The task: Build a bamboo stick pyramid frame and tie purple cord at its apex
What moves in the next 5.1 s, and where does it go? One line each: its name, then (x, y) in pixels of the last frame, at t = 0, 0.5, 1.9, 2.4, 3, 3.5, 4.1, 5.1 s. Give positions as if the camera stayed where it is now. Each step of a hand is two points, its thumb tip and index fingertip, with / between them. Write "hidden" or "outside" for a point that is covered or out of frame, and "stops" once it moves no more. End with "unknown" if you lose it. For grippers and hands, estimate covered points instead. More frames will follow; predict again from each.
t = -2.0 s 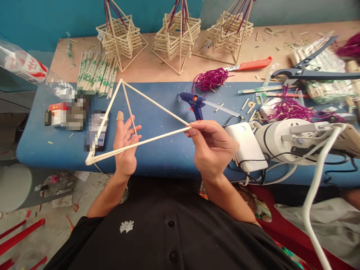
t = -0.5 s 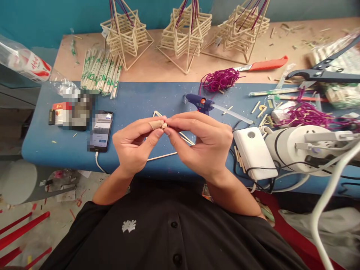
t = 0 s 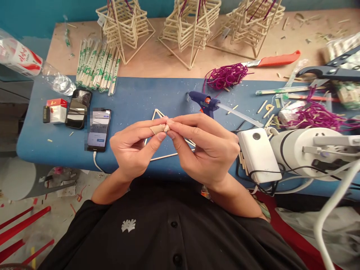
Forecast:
left hand: (167, 133)/(170, 125) (167, 134)/(170, 128) (167, 130)/(172, 128) (167, 131)/(172, 128) (167, 130)/(173, 128) (170, 131)/(174, 129) stops
right hand: (170, 130)/(160, 129) (172, 129)/(163, 130) (173, 131)/(167, 135) (172, 131)/(167, 135) (170, 128)/(165, 134) (174, 129)/(167, 138) (174, 128)/(169, 136) (175, 131)/(166, 134)

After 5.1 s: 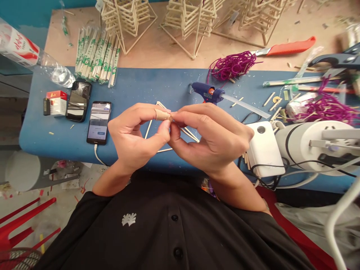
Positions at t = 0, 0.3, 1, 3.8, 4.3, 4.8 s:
bamboo stick pyramid frame: (166, 130) (168, 131) (168, 131) (137, 115) (136, 118) (129, 118)
left hand: (171, 122)/(175, 120) (169, 122)/(176, 121) (173, 122)/(174, 120) (112, 113)/(111, 110) (102, 114)/(105, 112) (100, 117)/(100, 114)

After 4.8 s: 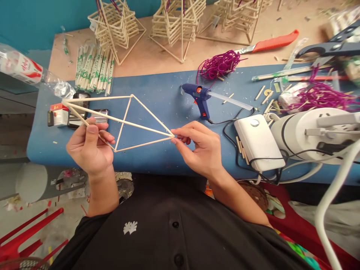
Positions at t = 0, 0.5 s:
right hand: (173, 138)/(169, 134) (175, 136)/(177, 141)

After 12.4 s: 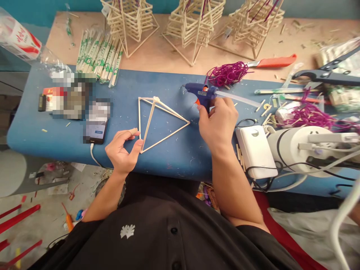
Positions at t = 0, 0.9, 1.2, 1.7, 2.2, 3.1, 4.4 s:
bamboo stick pyramid frame: (157, 120) (158, 120) (155, 119) (163, 129) (163, 127) stops
left hand: (141, 139)/(137, 130) (145, 141)/(143, 137) (145, 139)/(144, 140) (142, 137)/(143, 135) (163, 126)/(162, 112) (165, 117)/(170, 111) (165, 119)/(170, 113)
right hand: (199, 108)/(202, 104) (199, 122)/(196, 123) (188, 125)/(184, 115) (180, 140)/(181, 141) (168, 122)/(164, 106) (169, 118)/(160, 111) (170, 114)/(174, 111)

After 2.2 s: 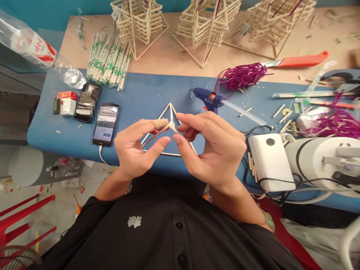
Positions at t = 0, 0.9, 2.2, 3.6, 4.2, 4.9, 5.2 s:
left hand: (170, 138)/(170, 124) (172, 129)/(178, 125) (172, 130)/(177, 126) (160, 136)/(158, 121) (138, 169)/(109, 142) (106, 157)/(92, 136) (105, 157)/(91, 136)
right hand: (176, 135)/(171, 120) (177, 131)/(167, 124) (178, 127)/(182, 124) (164, 165)/(164, 166) (156, 174)/(151, 171) (189, 154)/(182, 154) (190, 153)/(184, 154)

